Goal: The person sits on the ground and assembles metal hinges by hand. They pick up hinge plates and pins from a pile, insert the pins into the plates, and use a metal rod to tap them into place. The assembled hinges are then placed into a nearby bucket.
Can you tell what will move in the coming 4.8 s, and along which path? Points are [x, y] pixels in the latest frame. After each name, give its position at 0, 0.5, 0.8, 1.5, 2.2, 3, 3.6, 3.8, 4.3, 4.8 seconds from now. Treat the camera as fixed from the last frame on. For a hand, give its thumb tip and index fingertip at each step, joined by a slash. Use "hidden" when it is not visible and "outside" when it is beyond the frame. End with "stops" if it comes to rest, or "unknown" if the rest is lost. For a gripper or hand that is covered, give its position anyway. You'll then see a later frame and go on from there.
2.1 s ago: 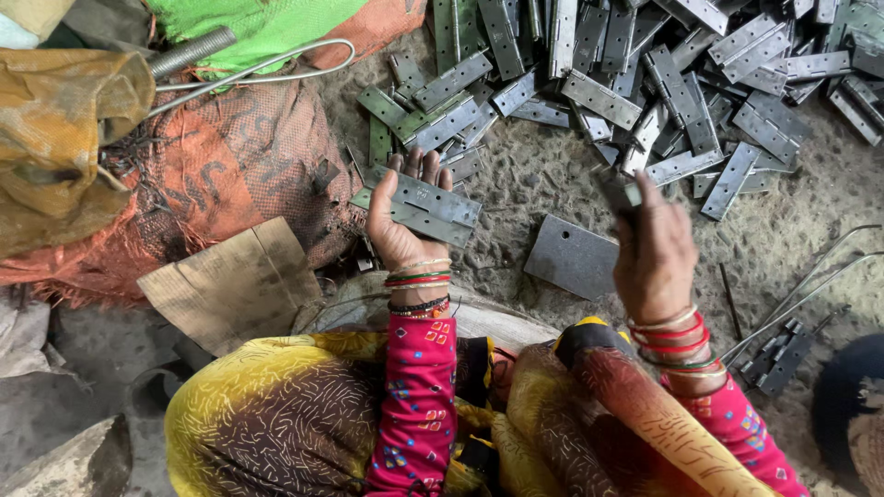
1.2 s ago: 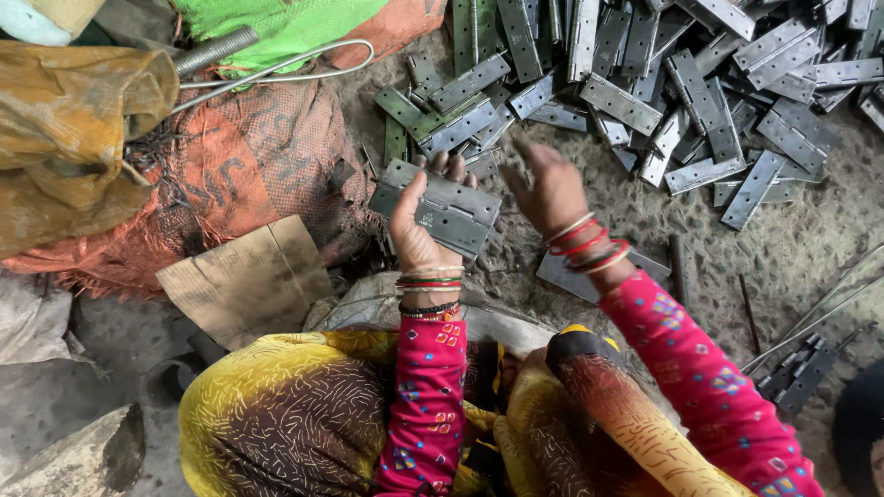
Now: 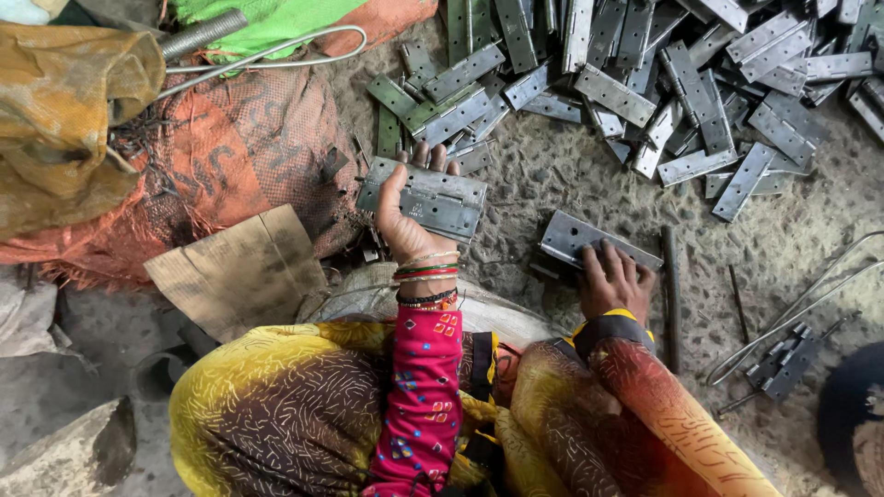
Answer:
stack of metal hinges: [423, 199] [446, 202] [445, 202] [416, 206] [430, 208] [421, 200] [438, 198] [453, 200] [444, 199] [445, 201]
metal hinge: [587, 251] [510, 188] hidden hidden hidden hidden hidden hidden hidden hidden
metal hinge: [485, 121] [485, 121] [485, 121] [573, 157] [579, 256] hidden hidden hidden hidden hidden
metal hinge: [464, 72] [464, 72] [464, 72] [464, 72] [464, 72] [464, 72] [534, 105] [462, 173] hidden hidden
metal hinge: [452, 117] [452, 117] [452, 117] [452, 117] [452, 117] [452, 117] [452, 117] [452, 117] [505, 123] [639, 192]
left hand: [395, 169]/[405, 151] [397, 164]/[436, 144] [425, 167]/[440, 152] [404, 176]/[400, 161] [418, 177]/[427, 160] [431, 180]/[413, 155] [426, 168]/[438, 159] [437, 177]/[443, 161] stops
right hand: [580, 275]/[585, 247] [561, 171]/[551, 158] [499, 169]/[470, 132] [589, 194]/[603, 167] [572, 272]/[582, 267] [461, 145]/[430, 96] [533, 124]/[543, 117] [479, 140]/[484, 131] [501, 134]/[507, 132] [652, 232]/[661, 206]

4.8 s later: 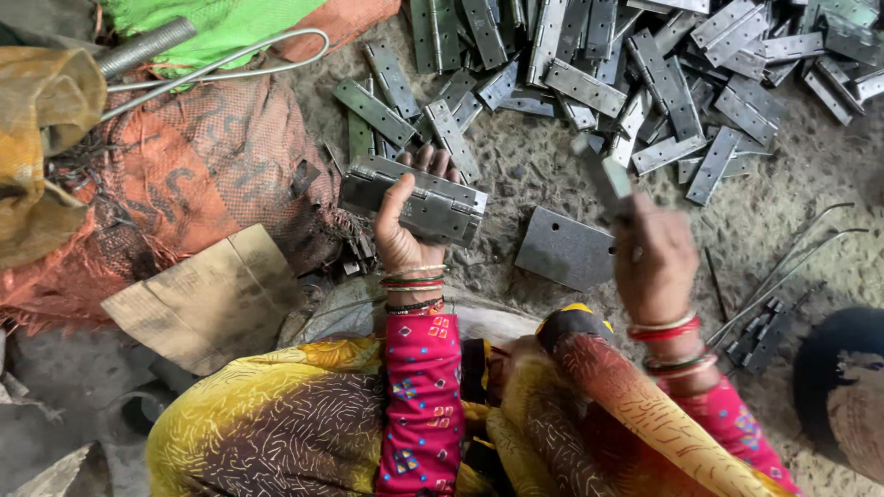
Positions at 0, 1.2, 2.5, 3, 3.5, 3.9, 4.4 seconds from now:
stack of metal hinges: [413, 202] [434, 197] [436, 192] [460, 161] [488, 183] [514, 203] [589, 237]
metal hinge: [608, 179] [639, 252] [681, 277] outside hidden hidden hidden
left hand: [403, 180]/[407, 153] [434, 174]/[431, 151] [437, 175]/[438, 157] [487, 191]/[496, 192] [564, 283]/[568, 297] [537, 191]/[526, 172] [601, 243]/[595, 209]
right hand: [622, 218]/[630, 192] [640, 266]/[679, 262] [689, 299]/[754, 306] outside outside [712, 305]/[742, 291] [653, 287]/[676, 292]

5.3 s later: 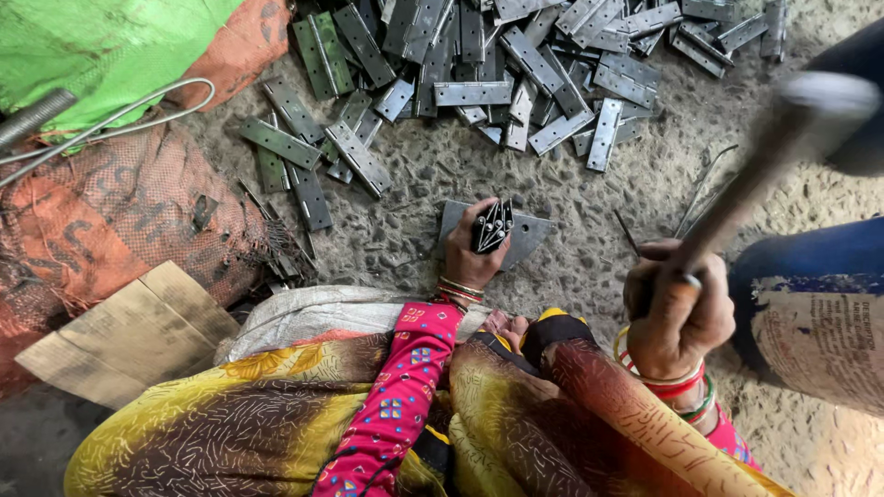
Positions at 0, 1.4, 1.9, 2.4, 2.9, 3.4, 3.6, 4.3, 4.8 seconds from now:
stack of metal hinges: [490, 226] [490, 227] [494, 229] [501, 229] [462, 226] [510, 252] [694, 213] hidden hidden
metal rod: [753, 179] [525, 220] [520, 214] [501, 234] [567, 251] [481, 237] stops
left hand: [508, 230]/[493, 201] [507, 230]/[491, 202] [508, 231]/[493, 202] [507, 240]/[500, 206] [486, 224]/[479, 213] [491, 222]/[509, 219] [494, 217]/[513, 203] [372, 178]/[381, 168] [234, 185]/[243, 177]
right hand: [673, 283]/[651, 257] [561, 261]/[564, 250] [555, 259]/[551, 256] [533, 286]/[543, 276] [577, 291]/[591, 277] [526, 276]/[509, 259] [714, 251]/[690, 228] [552, 205]/[554, 187] [396, 147]/[412, 133]

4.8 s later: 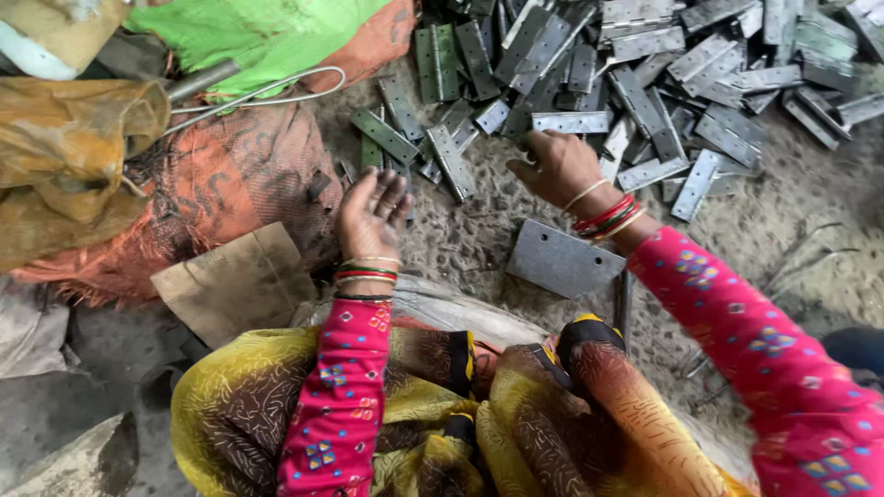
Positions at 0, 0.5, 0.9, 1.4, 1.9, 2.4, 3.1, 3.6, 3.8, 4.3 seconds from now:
stack of metal hinges: hidden [460, 146] [570, 167] [541, 246] [398, 206] [377, 202] [378, 202] [408, 199] [366, 199] [346, 206]
greenish metal hinge: [385, 135] [385, 135] [385, 135] [385, 135] [385, 135] [404, 137] [546, 254] [439, 196] hidden hidden
metal hinge: hidden hidden hidden hidden hidden [363, 152] [363, 152] [363, 152] [363, 152] [393, 159]
left hand: [366, 177]/[373, 171] [387, 173]/[392, 163] [389, 176]/[391, 166] [396, 178]/[400, 167] [387, 177]/[393, 169] [373, 181]/[375, 167] [375, 180]/[379, 168] [400, 169]/[406, 162] [366, 171]/[357, 157] [345, 179]/[353, 165]
right hand: [513, 165]/[531, 155] [456, 174]/[470, 163] [569, 199]/[577, 183] [552, 249]/[560, 244] [433, 120]/[445, 105] [414, 160]/[419, 151] [541, 301]/[549, 257] [508, 157]/[498, 148] [442, 177]/[446, 174] [413, 185]/[423, 178]

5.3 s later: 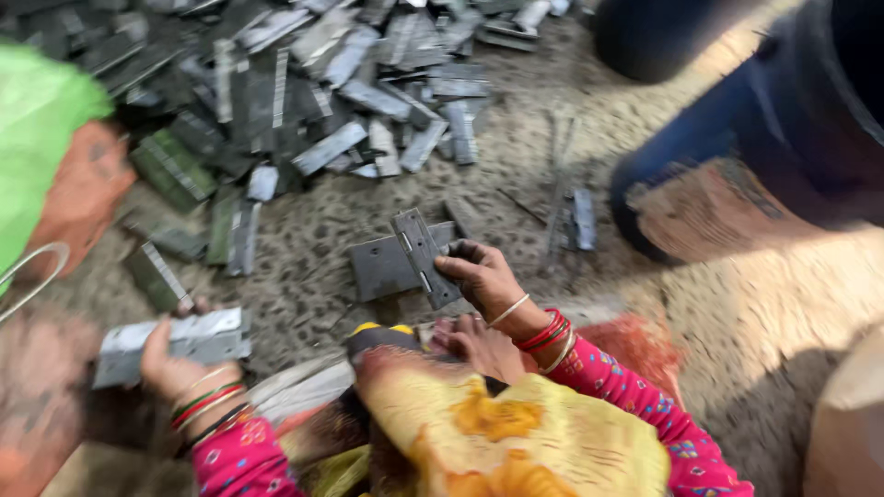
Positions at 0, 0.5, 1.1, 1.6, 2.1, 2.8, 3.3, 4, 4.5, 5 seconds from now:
stack of metal hinges: [173, 347] [194, 342] [217, 338] [178, 342] [168, 331] [172, 337] [180, 340] [193, 330] [212, 319] [190, 330]
metal hinge: [425, 258] outside hidden hidden hidden hidden hidden hidden hidden hidden
metal hinge: [329, 148] [329, 148] [329, 148] [329, 148] [318, 154] [344, 159] [365, 270] [358, 262] [213, 313] hidden
metal hinge: [220, 246] [220, 246] [220, 246] [220, 246] [220, 246] [220, 246] [220, 246] [220, 246] [220, 246] [229, 264]
right hand: [443, 260]/[444, 258] outside [609, 186]/[590, 183] [298, 192]/[301, 173] [338, 189]/[321, 158] [353, 178]/[348, 163] [377, 286]/[357, 258] [361, 255]/[364, 249] [223, 217]/[222, 197] [237, 244]/[234, 242]

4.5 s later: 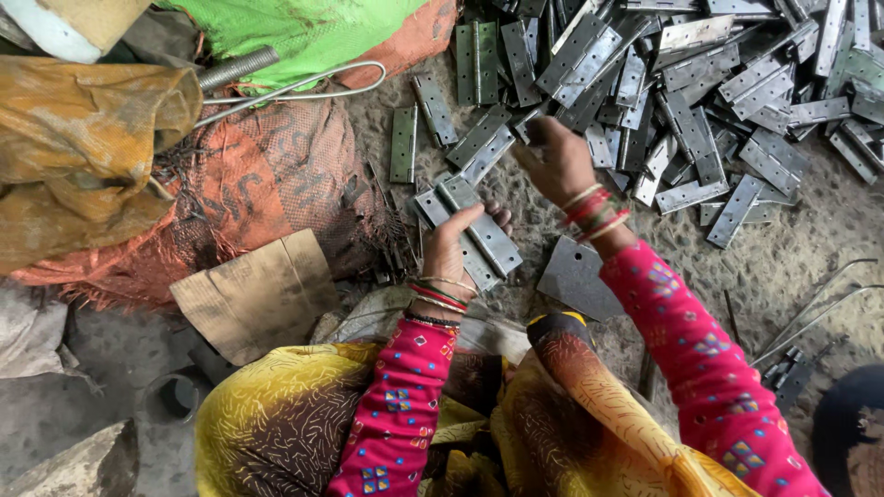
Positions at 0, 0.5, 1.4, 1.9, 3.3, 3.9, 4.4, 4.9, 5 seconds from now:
stack of metal hinges: [467, 232] [445, 228] [440, 230] [462, 225] [444, 227] [432, 220] [446, 230] [459, 239] [426, 225]
metal hinge: [486, 155] [481, 186] [580, 267] [465, 222] hidden hidden hidden hidden hidden
metal hinge: [477, 137] [477, 137] [477, 137] [477, 137] [561, 225] [652, 340] hidden hidden hidden
left hand: [478, 204]/[489, 202] [450, 199]/[457, 195] [452, 202]/[457, 196] [477, 206]/[485, 201] [460, 206]/[457, 199] [447, 201]/[452, 201] unknown
right hand: [516, 148]/[526, 130] [489, 171]/[489, 167] [582, 283]/[587, 263] [547, 187]/[545, 177] [575, 231]/[570, 224] [680, 352]/[669, 343] unknown

